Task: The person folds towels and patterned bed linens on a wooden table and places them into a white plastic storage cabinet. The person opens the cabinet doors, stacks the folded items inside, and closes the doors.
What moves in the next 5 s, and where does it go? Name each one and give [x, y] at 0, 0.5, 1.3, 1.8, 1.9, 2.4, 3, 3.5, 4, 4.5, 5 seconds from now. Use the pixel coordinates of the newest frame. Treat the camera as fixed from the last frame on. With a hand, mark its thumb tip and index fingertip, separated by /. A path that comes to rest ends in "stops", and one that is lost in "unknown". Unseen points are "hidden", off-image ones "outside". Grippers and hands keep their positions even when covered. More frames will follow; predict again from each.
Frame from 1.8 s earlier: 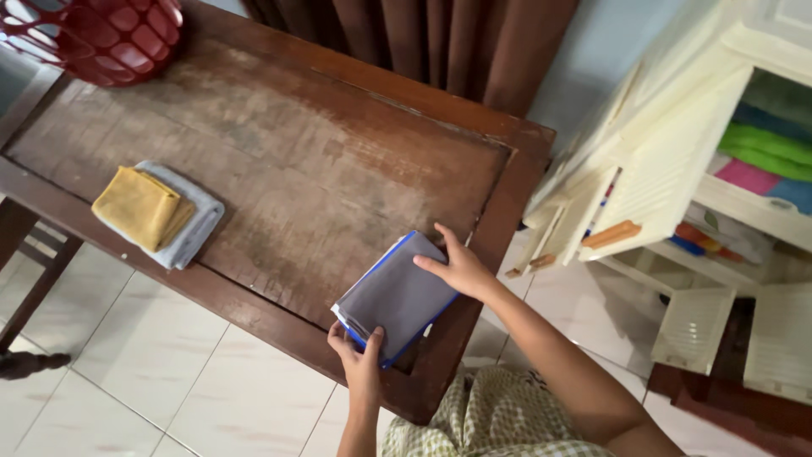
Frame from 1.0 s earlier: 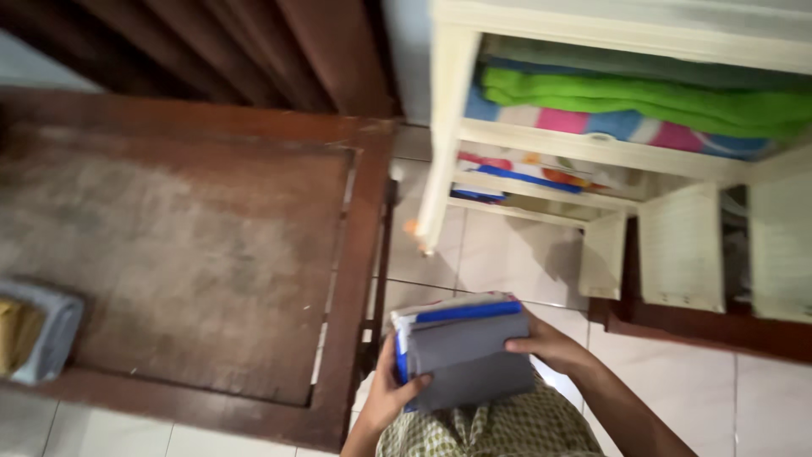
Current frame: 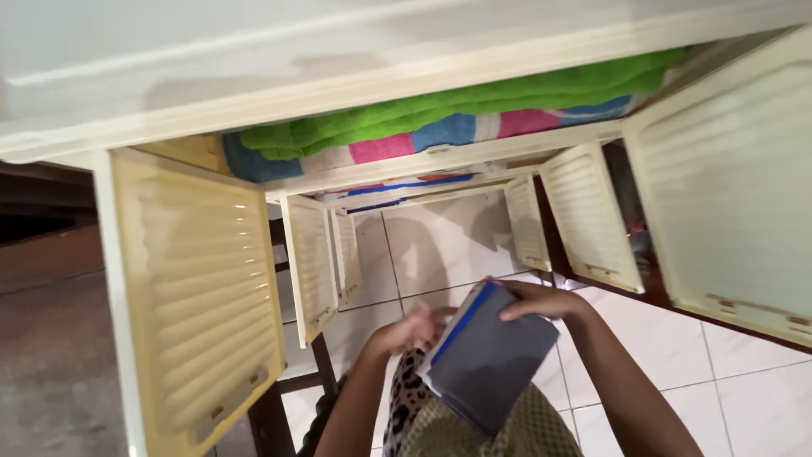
stack of folded grey and blue cloths: [488, 355] [443, 268] hidden hidden hidden hidden hidden hidden hidden hidden hidden
left hand: [421, 302]/[459, 310] [431, 277]/[424, 257] [419, 261]/[418, 251] [417, 269]/[416, 259] [417, 273]/[418, 262] [405, 336]/[406, 326] outside/[312, 443] outside outside outside outside
right hand: [503, 317]/[487, 293] [483, 235]/[458, 239] [457, 190]/[451, 189] [433, 176]/[433, 168] [429, 179]/[433, 165] [443, 257]/[441, 252] [346, 434]/[333, 423] outside outside outside outside

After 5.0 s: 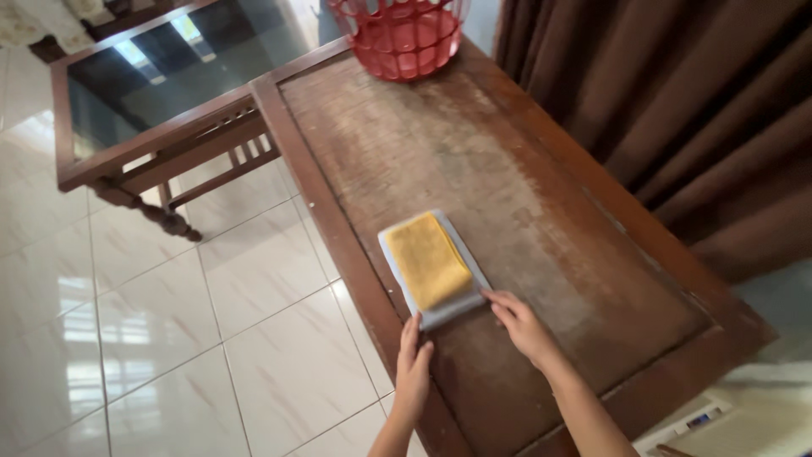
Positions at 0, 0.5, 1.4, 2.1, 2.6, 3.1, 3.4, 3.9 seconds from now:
stack of folded yellow and pale blue towels: [431, 265] [501, 334] [530, 384] outside outside outside outside outside
left hand: [429, 344]/[419, 313] [486, 417]/[481, 384] [526, 419]/[504, 380] outside outside outside outside outside
right hand: [495, 306]/[482, 293] [582, 389]/[566, 381] [577, 432]/[583, 374] outside outside outside outside outside

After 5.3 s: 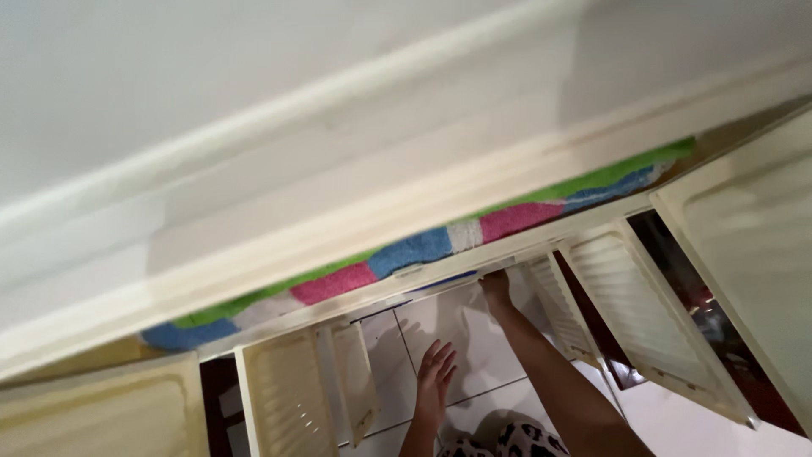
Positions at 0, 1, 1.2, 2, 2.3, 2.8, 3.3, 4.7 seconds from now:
cream plastic cabinet door: [104, 416] [104, 416] [104, 416] outside outside [250, 375] [235, 354] [258, 348]
cream plastic cabinet door: [755, 254] [755, 254] [755, 254] [795, 289] [730, 291] [643, 213] [628, 206] [630, 194]
cream plastic cabinet door: [289, 396] [289, 396] [289, 396] [289, 396] [289, 396] [289, 396] [289, 396] [358, 389]
cream plastic cabinet door: [651, 317] [651, 317] [651, 317] [651, 317] [651, 317] [651, 317] [651, 317] [624, 294]
left hand: [440, 358]/[438, 341] outside outside unknown
right hand: [478, 247]/[487, 230] outside unknown

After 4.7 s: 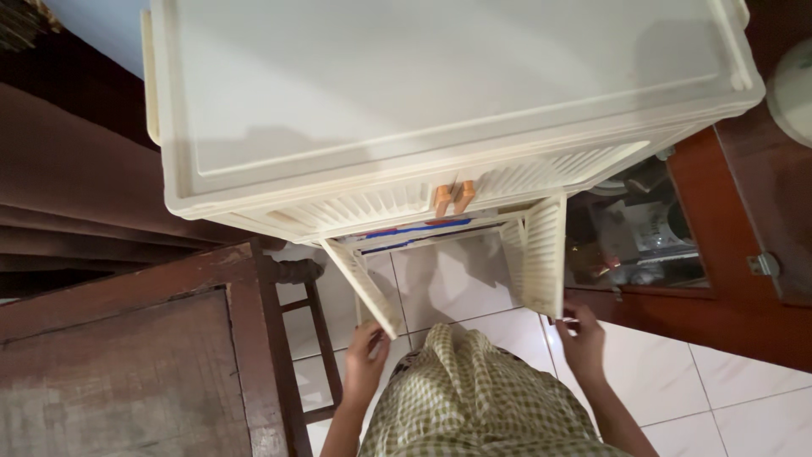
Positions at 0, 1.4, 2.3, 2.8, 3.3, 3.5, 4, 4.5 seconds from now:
cream plastic cabinet door: [362, 287] [381, 230] hidden hidden hidden hidden hidden hidden
cream plastic cabinet door: [546, 254] [490, 205] hidden hidden hidden hidden hidden hidden
cream plastic cabinet door: [351, 293] [351, 293] [368, 270] [396, 250] hidden hidden hidden hidden
cream plastic cabinet door: [514, 260] [514, 260] [508, 241] [490, 236] hidden hidden hidden hidden
left hand: [388, 338]/[384, 321] [426, 234]/[419, 225] [381, 305]/[376, 292] [417, 264]/[416, 256] [420, 226]/[421, 217] [417, 225]/[417, 218] [417, 231]/[416, 227] [397, 290]/[398, 281]
right hand: [556, 317]/[561, 302] [450, 230]/[453, 222] [527, 287]/[523, 260] [496, 261]/[487, 250] [459, 241]/[459, 224] [456, 237]/[456, 221] [449, 230]/[452, 216] [483, 278]/[475, 262]

